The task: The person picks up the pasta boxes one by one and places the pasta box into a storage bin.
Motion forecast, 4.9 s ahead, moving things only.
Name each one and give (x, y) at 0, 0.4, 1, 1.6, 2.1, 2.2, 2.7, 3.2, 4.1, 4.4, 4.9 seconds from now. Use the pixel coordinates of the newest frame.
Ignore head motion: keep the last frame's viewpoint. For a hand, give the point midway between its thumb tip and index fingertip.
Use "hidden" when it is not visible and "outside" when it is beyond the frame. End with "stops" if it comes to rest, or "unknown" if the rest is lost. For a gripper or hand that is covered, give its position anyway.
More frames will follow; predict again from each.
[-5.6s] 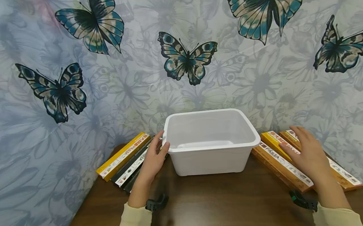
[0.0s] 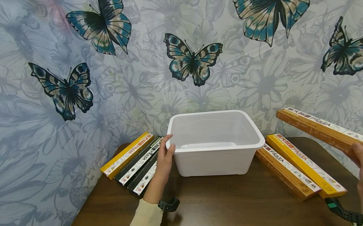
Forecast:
brown pasta box: hidden (313, 122) (290, 127) (270, 137) (254, 133) (252, 134) (238, 134) (235, 140) hidden hidden hidden

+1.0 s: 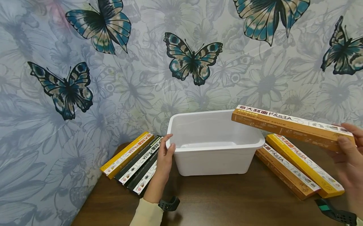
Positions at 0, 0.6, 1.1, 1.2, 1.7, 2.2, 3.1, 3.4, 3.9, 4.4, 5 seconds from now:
brown pasta box: (290, 126) (270, 136) (254, 133) (252, 133) (238, 134) (235, 140) hidden hidden hidden hidden hidden
right hand: (341, 130) (316, 133) (298, 129) (294, 127) (274, 123) (256, 126) (249, 133) (251, 130) (262, 130) (280, 134) (301, 145)

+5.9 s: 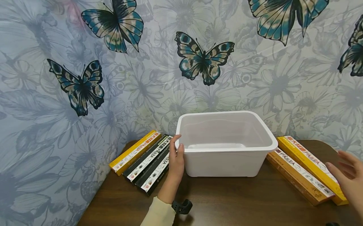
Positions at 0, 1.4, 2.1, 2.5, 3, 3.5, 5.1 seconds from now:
yellow pasta box: (315, 165) (315, 165) (315, 166) (320, 167) (321, 166) (324, 163) hidden
right hand: (340, 157) (341, 175) (345, 177) (349, 180) (345, 182) (355, 175) unknown

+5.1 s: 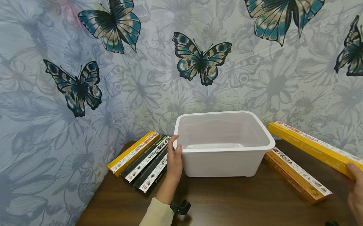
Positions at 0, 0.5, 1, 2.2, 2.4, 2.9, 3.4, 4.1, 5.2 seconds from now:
yellow pasta box: hidden hidden (307, 132) (275, 131) (266, 129) (256, 126) (245, 130) (236, 136) (217, 145)

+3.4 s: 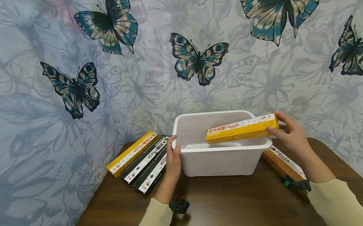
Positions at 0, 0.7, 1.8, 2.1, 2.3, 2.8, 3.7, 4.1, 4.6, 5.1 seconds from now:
yellow pasta box: (242, 129) (234, 136) (215, 145) stops
right hand: (273, 120) (258, 124) (246, 121) (247, 120) (250, 118) (257, 117) (270, 128) (278, 135) (290, 145) (298, 154)

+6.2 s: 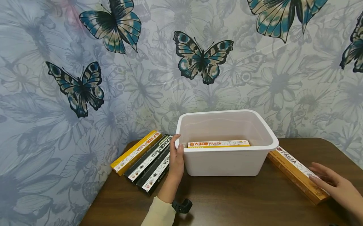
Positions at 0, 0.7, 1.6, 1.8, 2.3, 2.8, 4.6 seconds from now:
brown pasta box: (297, 170) (298, 170) (302, 166) (303, 165) (305, 163) (308, 161) (319, 138)
right hand: (315, 170) (313, 177) (327, 177) (330, 178) (331, 171) (339, 170) outside

